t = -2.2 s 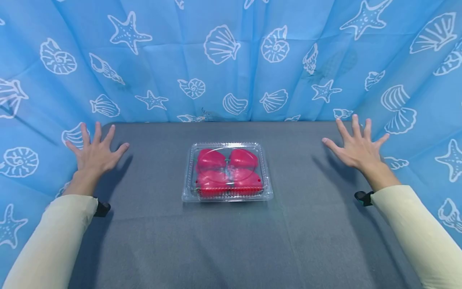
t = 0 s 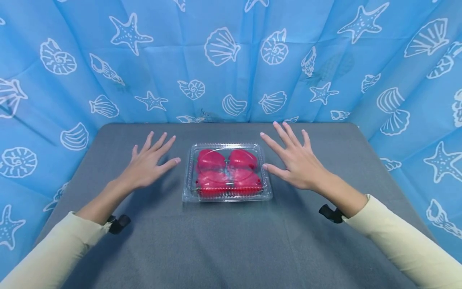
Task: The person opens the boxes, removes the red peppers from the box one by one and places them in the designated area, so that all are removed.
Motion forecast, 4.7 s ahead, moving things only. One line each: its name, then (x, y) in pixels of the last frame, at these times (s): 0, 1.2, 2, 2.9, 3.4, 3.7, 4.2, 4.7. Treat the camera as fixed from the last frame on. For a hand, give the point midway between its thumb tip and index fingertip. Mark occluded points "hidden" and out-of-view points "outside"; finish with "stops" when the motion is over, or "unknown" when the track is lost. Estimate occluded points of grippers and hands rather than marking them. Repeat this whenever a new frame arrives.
clear plastic clamshell box: (227, 173) (228, 173) (232, 174) (236, 172) stops
left hand: (181, 148) (190, 167) (193, 178) (199, 179) (199, 179) stops

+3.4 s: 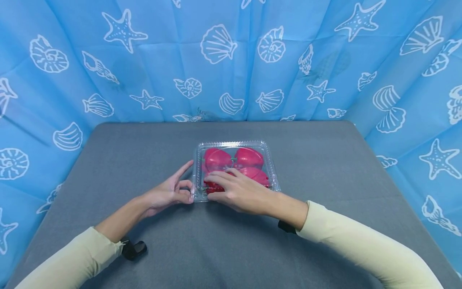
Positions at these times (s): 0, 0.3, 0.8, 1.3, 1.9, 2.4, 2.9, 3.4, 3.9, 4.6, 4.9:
right hand: (218, 202) (215, 201) (213, 201) (212, 199) (212, 197) (212, 198) (212, 199) (213, 200) (231, 200) (250, 198) (259, 197)

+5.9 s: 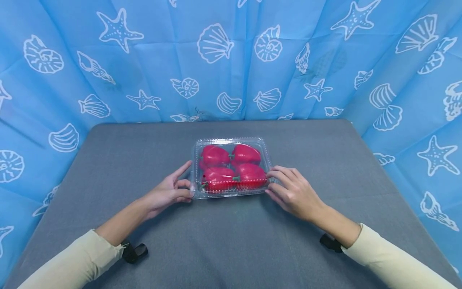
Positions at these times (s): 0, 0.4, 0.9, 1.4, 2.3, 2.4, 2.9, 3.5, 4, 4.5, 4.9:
right hand: (272, 191) (273, 190) (275, 188) (276, 188) (282, 180) (282, 179) (282, 164) (284, 137) (285, 123) (281, 106) (280, 102)

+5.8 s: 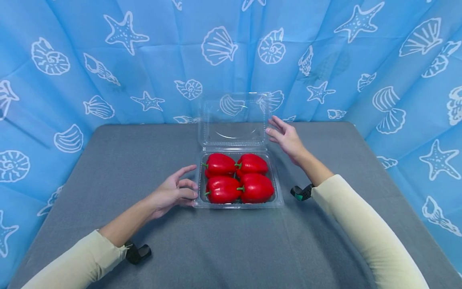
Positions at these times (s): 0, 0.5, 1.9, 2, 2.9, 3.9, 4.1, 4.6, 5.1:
right hand: (274, 122) (272, 134) (268, 152) (266, 158) (265, 177) (256, 187) stops

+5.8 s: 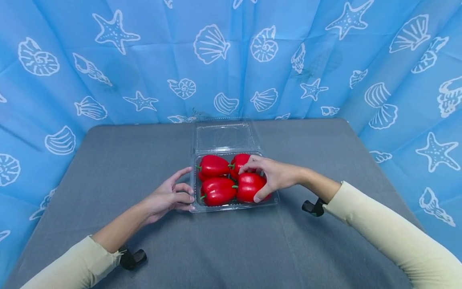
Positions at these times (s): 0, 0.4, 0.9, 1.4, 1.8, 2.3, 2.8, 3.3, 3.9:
red bell pepper: (252, 188) (253, 187) (252, 184) (261, 163) (278, 137) (296, 128) (309, 131) (315, 140) (317, 141)
right hand: (252, 187) (251, 185) (252, 180) (263, 158) (283, 132) (302, 122) (316, 125) (322, 134) (325, 134)

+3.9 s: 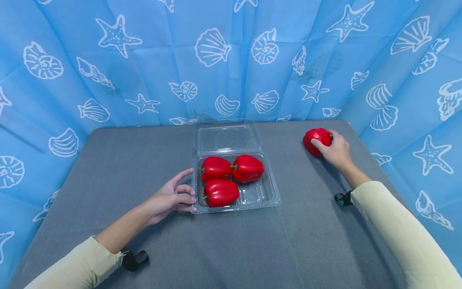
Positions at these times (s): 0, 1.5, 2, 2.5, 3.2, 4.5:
red bell pepper: (248, 168) (248, 168) (248, 168) (246, 170) (246, 170) (269, 132)
right hand: (326, 135) (257, 160) (252, 165) (253, 164) (251, 165) (276, 128)

